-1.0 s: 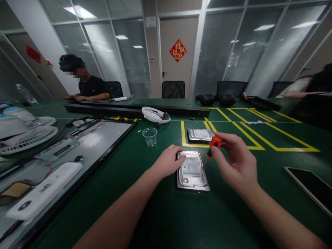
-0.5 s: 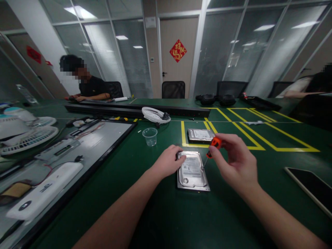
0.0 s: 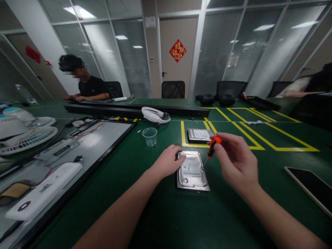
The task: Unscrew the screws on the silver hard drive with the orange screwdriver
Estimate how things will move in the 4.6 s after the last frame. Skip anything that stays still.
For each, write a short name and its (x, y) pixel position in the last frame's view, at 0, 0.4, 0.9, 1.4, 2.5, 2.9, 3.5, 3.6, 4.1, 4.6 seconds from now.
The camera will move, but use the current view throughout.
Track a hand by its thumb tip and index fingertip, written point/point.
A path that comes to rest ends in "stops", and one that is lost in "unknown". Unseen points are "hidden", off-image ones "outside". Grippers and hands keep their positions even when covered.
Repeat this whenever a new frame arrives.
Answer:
right hand: (215, 147)/(216, 134) (221, 146)/(215, 134) (212, 148)/(216, 135) (220, 146)/(216, 135) (214, 146)/(218, 136) (217, 146)/(216, 135) (222, 144)/(217, 132) (220, 145)/(217, 133) (225, 144)/(218, 135) (216, 146)/(219, 135)

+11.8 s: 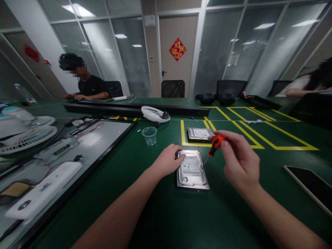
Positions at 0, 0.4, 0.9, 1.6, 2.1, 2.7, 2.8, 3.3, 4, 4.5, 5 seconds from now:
right hand: (222, 144)/(218, 132) (213, 146)/(218, 133) (219, 144)/(217, 132) (222, 144)/(217, 133) (215, 145)/(220, 136) (216, 146)/(223, 137) (214, 146)/(222, 135) (220, 145)/(220, 133) (222, 145)/(218, 133) (220, 146)/(219, 134) (212, 147)/(223, 134)

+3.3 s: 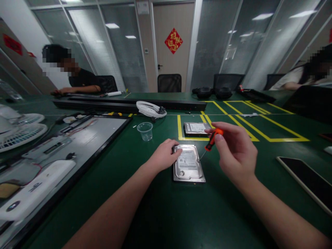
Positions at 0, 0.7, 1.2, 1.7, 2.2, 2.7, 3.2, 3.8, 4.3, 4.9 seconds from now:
right hand: (216, 138)/(216, 126) (218, 138)/(213, 126) (215, 138)/(215, 127) (208, 140)/(219, 127) (214, 139)/(214, 125) (208, 141)/(215, 127) stops

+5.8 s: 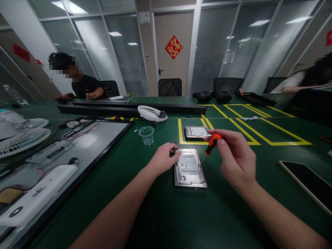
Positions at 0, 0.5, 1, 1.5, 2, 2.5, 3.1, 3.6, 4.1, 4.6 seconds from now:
right hand: (218, 142)/(214, 131) (220, 142)/(213, 130) (210, 143)/(216, 134) (210, 143)/(213, 132) (211, 144)/(214, 132) (209, 145)/(212, 133) (208, 144)/(212, 132) (213, 143)/(213, 130) (218, 141)/(213, 130) (215, 142)/(213, 131)

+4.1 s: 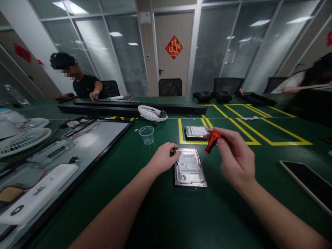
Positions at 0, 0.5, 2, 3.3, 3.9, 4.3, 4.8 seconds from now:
right hand: (219, 141)/(213, 130) (215, 142)/(213, 131) (212, 143)/(213, 130) (215, 142)/(213, 129) (216, 141)/(214, 130) (214, 142)/(213, 130) (209, 143)/(213, 130)

